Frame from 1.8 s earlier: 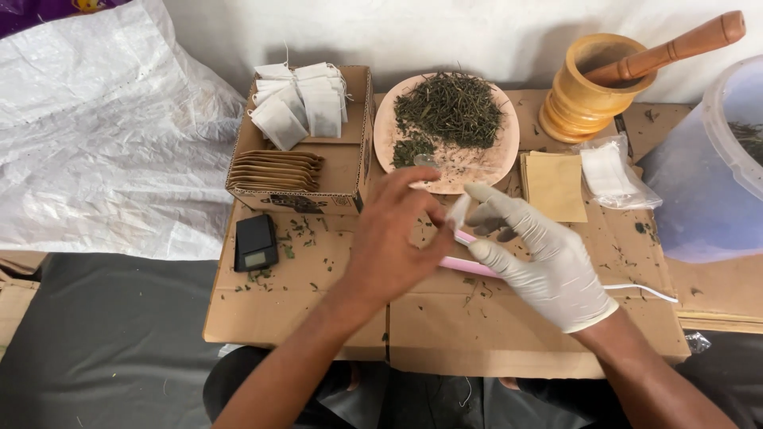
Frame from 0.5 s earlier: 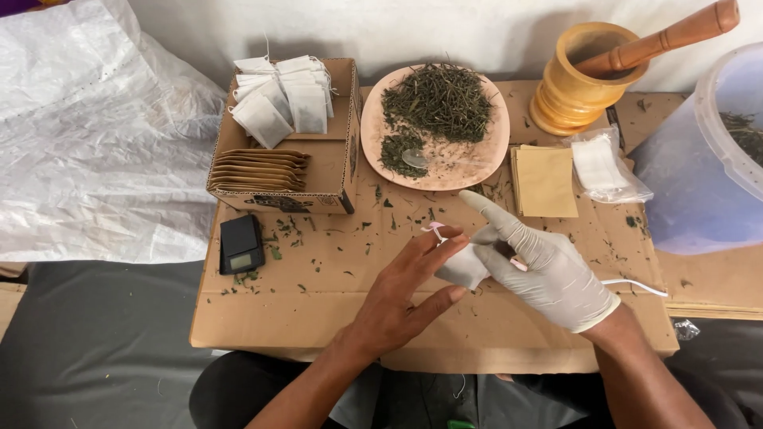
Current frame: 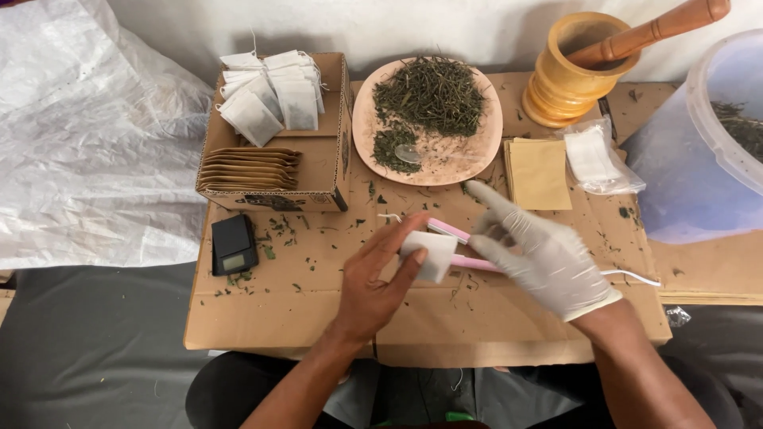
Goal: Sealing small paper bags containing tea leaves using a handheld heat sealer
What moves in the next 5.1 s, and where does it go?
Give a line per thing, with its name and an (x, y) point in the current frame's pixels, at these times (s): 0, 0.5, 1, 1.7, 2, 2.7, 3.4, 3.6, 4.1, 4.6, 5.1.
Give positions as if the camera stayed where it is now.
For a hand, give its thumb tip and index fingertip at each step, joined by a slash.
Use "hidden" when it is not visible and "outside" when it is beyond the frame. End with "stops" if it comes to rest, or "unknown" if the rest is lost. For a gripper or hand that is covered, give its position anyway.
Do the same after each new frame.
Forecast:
white tea bag with string: (429, 255) (391, 228) (405, 239) (429, 260) (432, 261) (431, 262) (432, 267) stops
pink handheld heat sealer: (475, 251) (470, 246) (504, 230) (469, 242) (469, 241) (467, 242) (465, 249) (466, 248) (478, 240) stops
left hand: (422, 255)/(420, 215) (394, 232)/(382, 184) (409, 247)/(398, 196) (439, 266)/(431, 216) (442, 266)/(432, 216) (444, 266)/(434, 216) (441, 268)/(430, 212) (438, 277)/(434, 219) (437, 266)/(443, 243) (433, 266)/(441, 252) (435, 265)/(444, 253)
right hand: (475, 242)/(474, 182) (463, 273)/(474, 227) (496, 256)/(474, 231) (468, 269)/(457, 234) (466, 266)/(455, 235) (462, 268)/(456, 236) (462, 276)/(457, 239) (461, 277)/(451, 240) (465, 267)/(458, 230) (462, 268)/(456, 233) (459, 271)/(454, 234)

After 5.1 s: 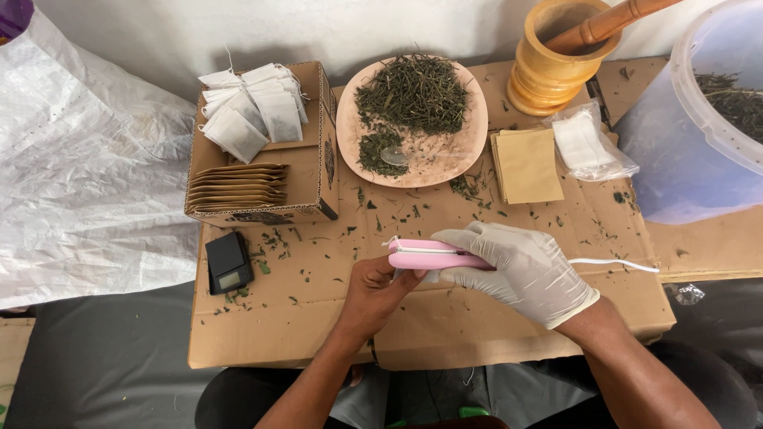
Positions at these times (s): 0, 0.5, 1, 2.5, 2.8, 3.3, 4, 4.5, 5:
white tea bag with string: (420, 274) (419, 274) (417, 274) (417, 268) (416, 265) (416, 264) (412, 261) (409, 254) (410, 254)
pink handheld heat sealer: (439, 255) (438, 255) (437, 254) (437, 248) (436, 245) (434, 244) stops
left hand: (423, 270)/(431, 256) (422, 270)/(432, 255) (428, 270)/(433, 258) (427, 269)/(430, 267) (427, 264)/(431, 258) (424, 275)/(425, 269) (422, 262)/(427, 249) (417, 259)/(419, 249) (413, 260)/(416, 248)
right hand: (446, 274)/(439, 237) (447, 274)/(439, 236) (446, 272)/(438, 241) (441, 263)/(439, 233) (441, 262)/(438, 230) (440, 257)/(437, 229) (442, 259)/(440, 228) (432, 259)/(430, 229) (425, 254)/(418, 234)

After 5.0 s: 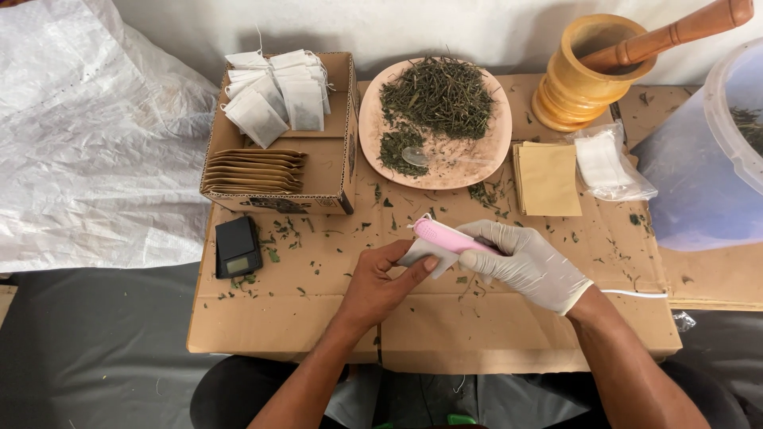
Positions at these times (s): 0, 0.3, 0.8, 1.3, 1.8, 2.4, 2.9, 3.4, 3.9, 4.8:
right hand: (449, 256)/(441, 236) (457, 251)/(446, 237) (457, 252)/(446, 240) (455, 252)/(445, 238) (455, 254)/(446, 239) (455, 256)/(452, 232) (458, 259)/(457, 232) (455, 260)/(457, 233) (455, 261)/(458, 233) (459, 256)/(463, 225)

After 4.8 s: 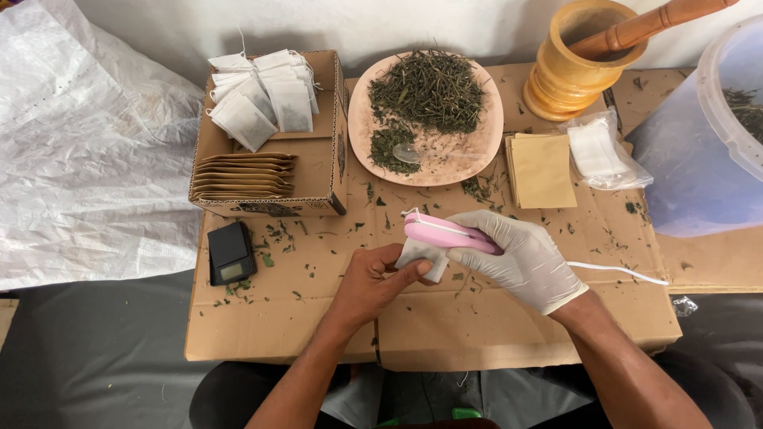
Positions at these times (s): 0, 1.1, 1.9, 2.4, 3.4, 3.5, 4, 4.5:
white tea bag with string: (423, 257) (422, 254) (420, 254) (416, 255) (416, 260) (416, 260) (384, 223) (367, 218)
pink handheld heat sealer: (452, 236) (449, 235) (443, 237) (444, 240) (444, 243) (444, 243) (476, 216) (463, 235)
left hand: (427, 266)/(429, 256) (425, 261)/(430, 263) (420, 259)/(427, 250) (415, 258)/(417, 253) (423, 257)/(423, 262) (421, 257)/(422, 261) (390, 226)/(391, 218) (368, 224)/(366, 213)
right hand: (451, 255)/(454, 223) (450, 253)/(454, 221) (452, 249)/(452, 225) (447, 258)/(449, 228) (446, 265)/(447, 231) (445, 264)/(446, 229) (473, 238)/(476, 192) (453, 254)/(452, 216)

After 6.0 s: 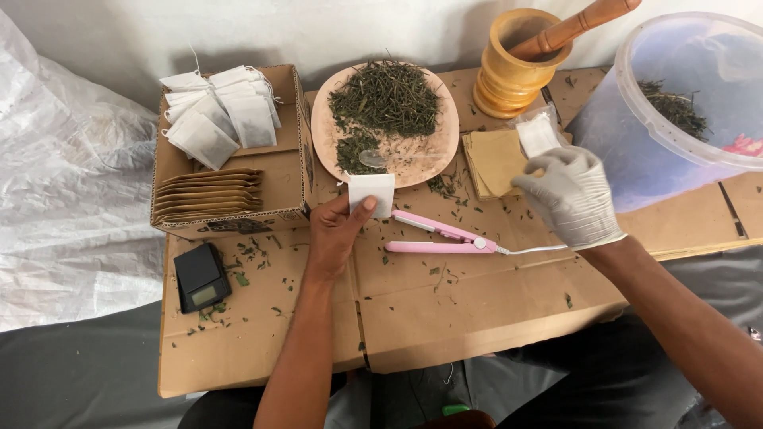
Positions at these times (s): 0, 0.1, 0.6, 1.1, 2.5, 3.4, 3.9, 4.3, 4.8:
white tea bag with string: (371, 195) (373, 196) (366, 198) (381, 217) (416, 235) (481, 184) (456, 230) (459, 258) (455, 279)
brown paper pouch: (501, 161) (509, 154) (467, 167) (424, 204) (416, 255) (405, 222) (427, 237) (439, 229) (436, 248)
left hand: (375, 197)/(375, 183) (373, 204)/(377, 187) (367, 203)/(375, 188) (387, 224)/(393, 211) (419, 242)/(429, 238) (396, 217)/(400, 218) (421, 241)/(411, 251) (431, 231)/(410, 235) (419, 239)/(416, 247)
right hand: (530, 190)/(517, 181) (548, 169)/(523, 170) (519, 151)/(507, 149) (455, 179)/(444, 183) (420, 234)/(408, 195) (507, 174)/(490, 181) (435, 242)/(433, 230) (431, 237)/(445, 240) (421, 256)/(423, 263)

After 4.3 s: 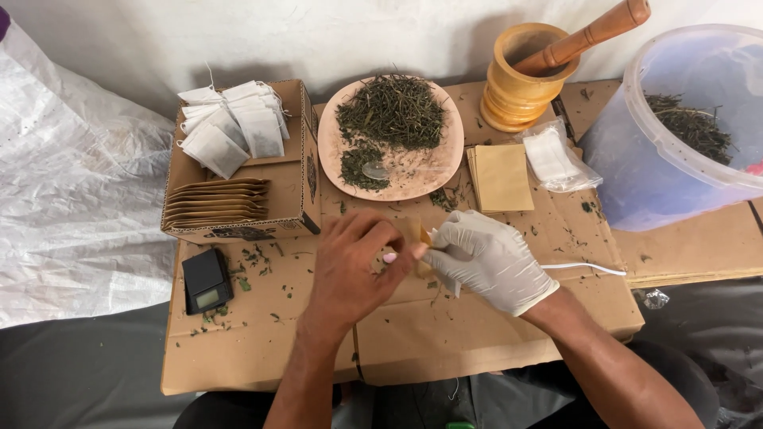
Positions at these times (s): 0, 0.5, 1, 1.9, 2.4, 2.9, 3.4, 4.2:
white tea bag with string: (451, 274) (446, 296) (450, 295) (457, 307) hidden hidden hidden (444, 276)
brown paper pouch: (417, 248) (415, 268) (414, 264) (422, 286) (417, 307) (414, 296) (414, 292) (408, 285)
left hand: (420, 247)/(400, 250) (408, 254)/(405, 262) (413, 257)/(400, 271) (436, 324)/(439, 244) (440, 335)/(430, 270) (435, 322)/(430, 253) (432, 318)/(429, 253) (429, 308)/(408, 243)
right hand: (423, 252)/(437, 256) (413, 271)/(416, 278) (423, 260)/(429, 271) (446, 281)/(433, 266) (452, 300)/(447, 294) (425, 278)/(416, 282) (431, 271)/(417, 261) (419, 266)/(424, 257)

